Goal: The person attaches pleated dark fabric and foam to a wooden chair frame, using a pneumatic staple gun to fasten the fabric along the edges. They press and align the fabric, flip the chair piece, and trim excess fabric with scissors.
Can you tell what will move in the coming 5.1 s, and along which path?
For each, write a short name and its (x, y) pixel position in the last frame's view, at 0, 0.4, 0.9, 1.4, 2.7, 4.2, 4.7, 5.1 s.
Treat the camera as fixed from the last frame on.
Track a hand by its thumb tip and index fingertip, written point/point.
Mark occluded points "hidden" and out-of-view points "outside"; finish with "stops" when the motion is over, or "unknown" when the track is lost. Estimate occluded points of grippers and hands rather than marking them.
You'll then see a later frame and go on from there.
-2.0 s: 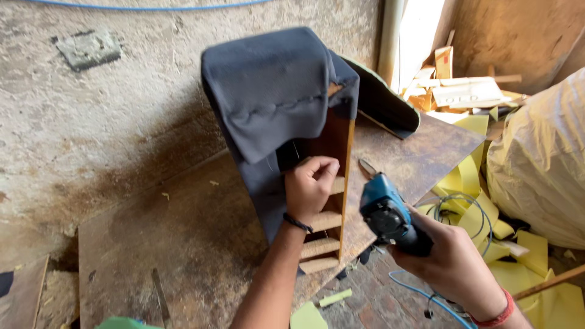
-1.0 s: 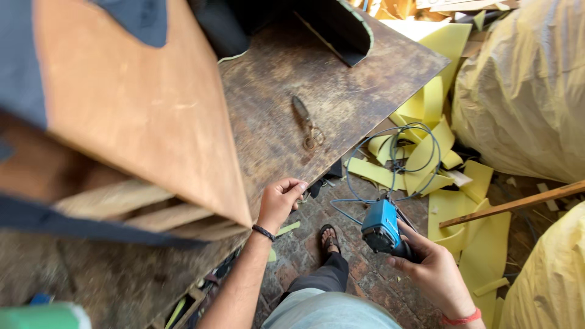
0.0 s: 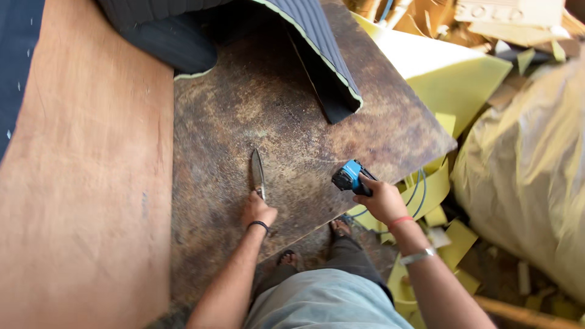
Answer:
blue pneumatic staple gun: (354, 178) (360, 129) hidden hidden hidden (162, 100) stops
large metal scissors: (259, 178) (261, 201) (112, 215) outside (75, 5) outside outside outside
dark fabric scrap: hidden hidden hidden hidden outside outside (24, 70) outside
left hand: (269, 207)/(258, 197) (274, 207)/(278, 216) (152, 212)/(161, 208) outside/(11, 222) outside outside outside outside
right hand: (355, 201)/(361, 175) (360, 151)/(354, 134) (192, 221)/(171, 226) (104, 243)/(123, 232) (151, 70)/(178, 52) (113, 59)/(165, 34) (37, 78)/(90, 54) (11, 92)/(78, 75)

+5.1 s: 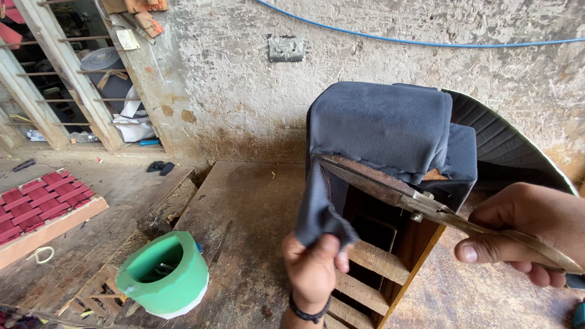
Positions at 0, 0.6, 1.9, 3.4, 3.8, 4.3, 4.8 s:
large metal scissors: (420, 203) (440, 204) (326, 265) (260, 310) (238, 274) (232, 277) (232, 277)
dark fabric scrap: (322, 218) (309, 168) (266, 315) outside stops
left hand: (326, 238)/(340, 239) (318, 162)/(303, 146) (258, 295)/(264, 299) outside (199, 325)/(202, 321) (261, 321)/(266, 318) outside
right hand: (459, 249)/(490, 256) (491, 246)/(507, 253) (338, 301)/(351, 321) outside (244, 299)/(249, 302) outside outside

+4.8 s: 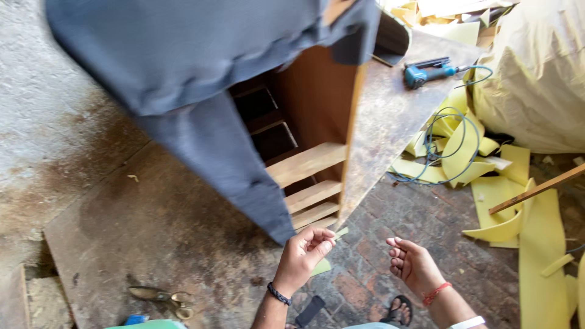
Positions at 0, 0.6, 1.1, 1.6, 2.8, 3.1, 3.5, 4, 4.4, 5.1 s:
upholstered wooden chair frame: (256, 110) (256, 110) (256, 110) (256, 110) (256, 110) (256, 110) (256, 110) (30, 199) (18, 115) (305, 133)
pleated dark foam-backed fabric panel: (391, 38) (391, 38) (391, 38) (391, 38) (352, 18) (315, 17) (252, 103) (251, 112) (243, 85) (288, 127)
left hand: (329, 244)/(333, 238) (402, 161)/(405, 154) (420, 74)/(425, 71) (401, 66)/(386, 71) outside outside (257, 134)/(209, 150) (238, 218)/(234, 212) (255, 204)/(249, 201) (354, 188)/(349, 174)
right hand: (398, 240)/(390, 242) (489, 186)/(455, 182) (545, 106)/(499, 105) (428, 82)/(421, 84) (377, 68)/(354, 30) (351, 110)/(301, 76) (297, 189)/(251, 151) (312, 191)/(267, 138) (332, 173)/(274, 116) (356, 177)/(319, 167)

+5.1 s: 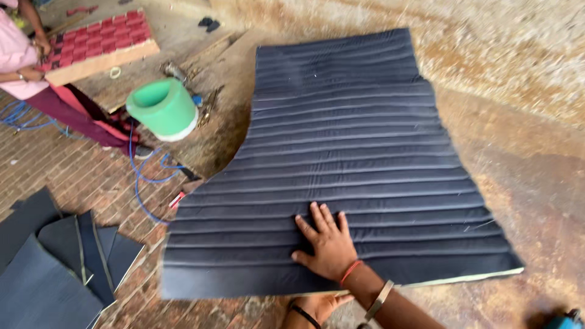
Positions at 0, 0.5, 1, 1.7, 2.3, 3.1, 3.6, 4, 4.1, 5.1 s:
upholstered wooden chair frame: (329, 192) (309, 221) (309, 221) (309, 221) (345, 267) (343, 251) (346, 256) (350, 254) (350, 254) hidden
pleated dark foam-backed fabric panel: (338, 174) (352, 187) (359, 196) (355, 194) (344, 182) (347, 165) (349, 168) (349, 169) (350, 167) (340, 170)
left hand: (316, 267)/(336, 262) (240, 259)/(287, 234) (243, 253)/(297, 226) (325, 253)/(320, 218) (316, 247)/(311, 214) (321, 243)/(315, 212) (327, 245)/(320, 214) (328, 244)/(321, 215) (327, 243)/(320, 215) (307, 272)/(310, 265)
right hand: (295, 256)/(300, 215) (314, 255)/(309, 223) (338, 291)/(327, 263) (344, 284)/(342, 285) (317, 256)/(313, 254) (323, 250)/(317, 248) (331, 254)/(328, 248) (325, 269)/(325, 259) (325, 268)/(326, 260) (345, 273)/(337, 266)

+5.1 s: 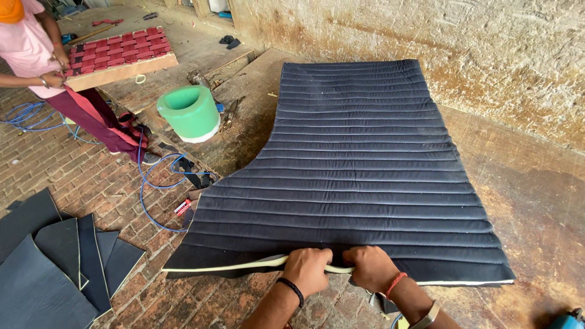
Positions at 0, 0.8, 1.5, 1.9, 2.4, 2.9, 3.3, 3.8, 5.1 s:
pleated dark foam-backed fabric panel: (352, 178) (346, 185) (346, 204) (345, 183) (334, 191) (339, 209) (328, 213) (336, 191) (392, 185)
left hand: (322, 269)/(325, 263) (320, 281)/(322, 278) (305, 275)/(308, 277) (307, 266)/(311, 261) (212, 219)/(194, 218) (228, 232)/(228, 236) (231, 261)/(216, 222) (233, 258)/(222, 225) (297, 263)/(309, 238)
right hand: (358, 272)/(350, 266) (378, 291)/(373, 282) (364, 284)/(359, 282) (309, 246)/(305, 227) (296, 257)/(292, 224) (300, 244)/(309, 214) (240, 259)/(246, 225) (245, 257)/(244, 224) (316, 233)/(327, 239)

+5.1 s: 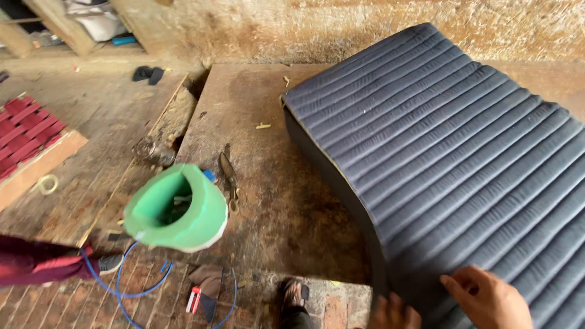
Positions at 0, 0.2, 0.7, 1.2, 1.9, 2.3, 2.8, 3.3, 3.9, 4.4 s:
pleated dark foam-backed fabric panel: (457, 169) (457, 169) (427, 157) (438, 174) (438, 222) (417, 212) (431, 225) (432, 225) (442, 224) (420, 209)
left hand: (426, 322)/(417, 282) (391, 312)/(405, 290) (300, 113)/(309, 107) (329, 138)/(339, 117) (388, 228)/(417, 201) (423, 266)/(456, 249) (418, 280)/(460, 269) outside outside outside
right hand: (437, 278)/(448, 276) (373, 241)/(387, 203) (349, 173)/(335, 151) (343, 194)/(332, 171) outside outside outside outside outside outside

